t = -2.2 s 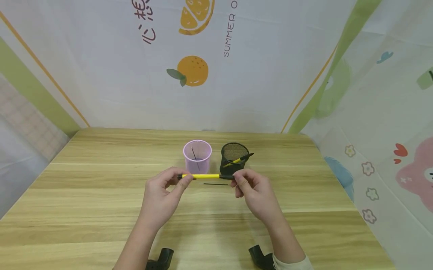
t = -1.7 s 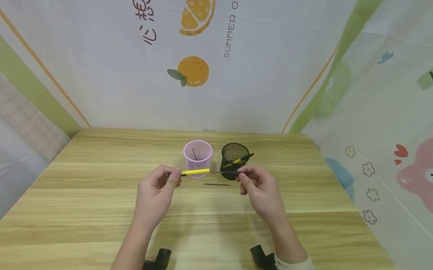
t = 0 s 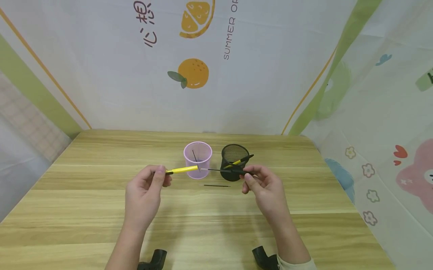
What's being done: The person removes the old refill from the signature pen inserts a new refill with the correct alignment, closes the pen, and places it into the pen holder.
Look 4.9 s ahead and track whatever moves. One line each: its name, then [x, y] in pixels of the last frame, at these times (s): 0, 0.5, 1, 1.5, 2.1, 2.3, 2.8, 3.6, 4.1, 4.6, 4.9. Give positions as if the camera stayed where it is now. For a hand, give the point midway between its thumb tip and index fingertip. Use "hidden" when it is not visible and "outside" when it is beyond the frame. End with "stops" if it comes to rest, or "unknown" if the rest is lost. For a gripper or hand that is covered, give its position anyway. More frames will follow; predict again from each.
yellow pen barrel: [179, 170] [181, 176] [179, 197] [181, 201] [183, 200] [183, 200] [181, 201] [191, 203] stops
black pen grip section: [240, 173] [242, 172] [241, 173] [241, 172] [241, 172] [241, 172] [240, 172] [238, 174] [232, 180] [235, 176] [238, 175]
thin black pen refill: [217, 170] [219, 169] [218, 170] [218, 170] [218, 170] [218, 170] [217, 170] [214, 173] [215, 179] [214, 176] [213, 174]
left hand: [162, 172] [166, 175] [168, 192] [169, 198] [168, 197] [168, 197] [165, 199] [192, 179] [203, 181] [199, 178] [197, 178]
right hand: [241, 175] [244, 175] [243, 175] [242, 175] [242, 174] [242, 175] [241, 175] [238, 177] [231, 179] [234, 178] [237, 177]

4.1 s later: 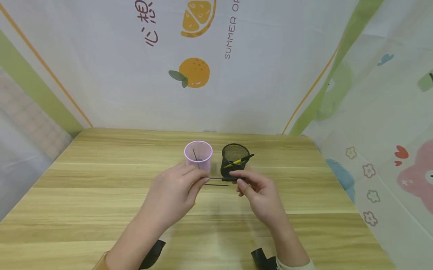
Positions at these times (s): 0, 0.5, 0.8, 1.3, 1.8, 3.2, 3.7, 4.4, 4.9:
black pen grip section: [233, 179] [235, 176] [239, 174] [244, 170] [246, 169] [244, 171] stops
thin black pen refill: [215, 178] [214, 175] [214, 173] [215, 177] [220, 188] stops
left hand: [204, 180] [200, 177] [198, 177] [202, 179] [208, 187] stops
right hand: [231, 178] [234, 177] [237, 176] [242, 174] stops

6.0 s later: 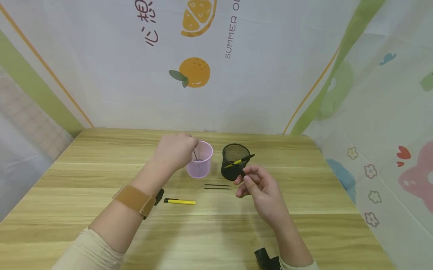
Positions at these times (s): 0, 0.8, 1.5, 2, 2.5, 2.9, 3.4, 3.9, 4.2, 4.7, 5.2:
black pen grip section: [242, 173] [241, 173] [240, 172] [238, 172] [237, 177] [230, 181] [229, 183] [226, 188] [221, 189] [222, 195] [223, 190]
thin black pen refill: [197, 157] [197, 160] [207, 156] [204, 150] [203, 171] [208, 181] [211, 184] [211, 188] [211, 187] [211, 184] [210, 181]
left hand: [186, 150] [189, 149] [210, 153] [209, 153] [200, 174] [201, 183] [204, 185] [211, 189] [216, 192] [217, 195] [209, 175]
right hand: [240, 176] [239, 177] [237, 176] [235, 175] [234, 180] [230, 183] [228, 186] [224, 190] [220, 192] [218, 198] [220, 196]

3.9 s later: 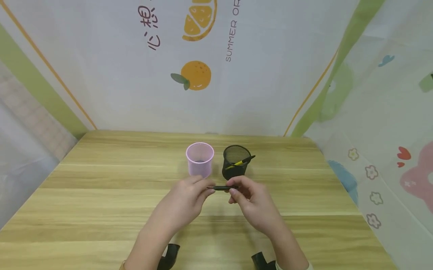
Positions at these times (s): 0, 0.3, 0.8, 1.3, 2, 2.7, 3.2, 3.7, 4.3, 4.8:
yellow pen barrel: [181, 200] [181, 200] [181, 200] [181, 200] [181, 200] [187, 202] [185, 189] [183, 188] [189, 191] [197, 193]
thin black pen refill: [211, 187] [211, 186] [211, 183] [210, 180] [215, 181] [217, 181] [215, 186] [215, 187] [214, 191] hidden
left hand: [212, 190] [217, 193] [218, 195] [210, 175] [186, 186] [179, 206] [181, 194] [180, 191] [186, 193] [194, 196]
right hand: [224, 190] [221, 192] [219, 199] [221, 197] [226, 195] [228, 194] [231, 194] [231, 194] [229, 195] [227, 196]

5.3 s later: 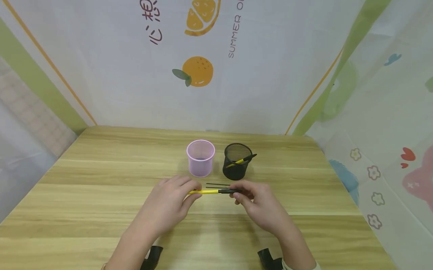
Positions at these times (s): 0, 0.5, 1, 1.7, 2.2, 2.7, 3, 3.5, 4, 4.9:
yellow pen barrel: [202, 192] [203, 193] [203, 193] [205, 191] [199, 185] [199, 184] [199, 185] [202, 183] [197, 179] [201, 182]
black pen grip section: [229, 191] [229, 192] [228, 195] [231, 192] [227, 184] [227, 183] [229, 185] [233, 183] [229, 179] [231, 184]
left hand: [198, 195] [199, 194] [199, 194] [201, 193] [194, 188] [193, 186] [193, 188] [189, 186] [184, 181] [185, 182]
right hand: [228, 195] [227, 195] [227, 195] [232, 189] [229, 186] [232, 185] [234, 187] [238, 186] [234, 182] [237, 187]

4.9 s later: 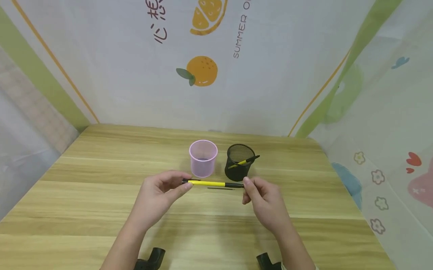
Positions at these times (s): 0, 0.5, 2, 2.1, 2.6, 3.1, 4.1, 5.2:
yellow pen barrel: [204, 183] [202, 182] [206, 183] [206, 182] [206, 183] [206, 186] [218, 177] [243, 154]
black pen grip section: [235, 185] [234, 184] [235, 184] [236, 183] [235, 184] [234, 188] [246, 173] [259, 145]
left hand: [188, 183] [187, 183] [192, 182] [192, 182] [191, 182] [190, 184] [196, 183] [197, 184]
right hand: [241, 189] [236, 185] [240, 187] [239, 185] [238, 185] [237, 192] [251, 173] [261, 144]

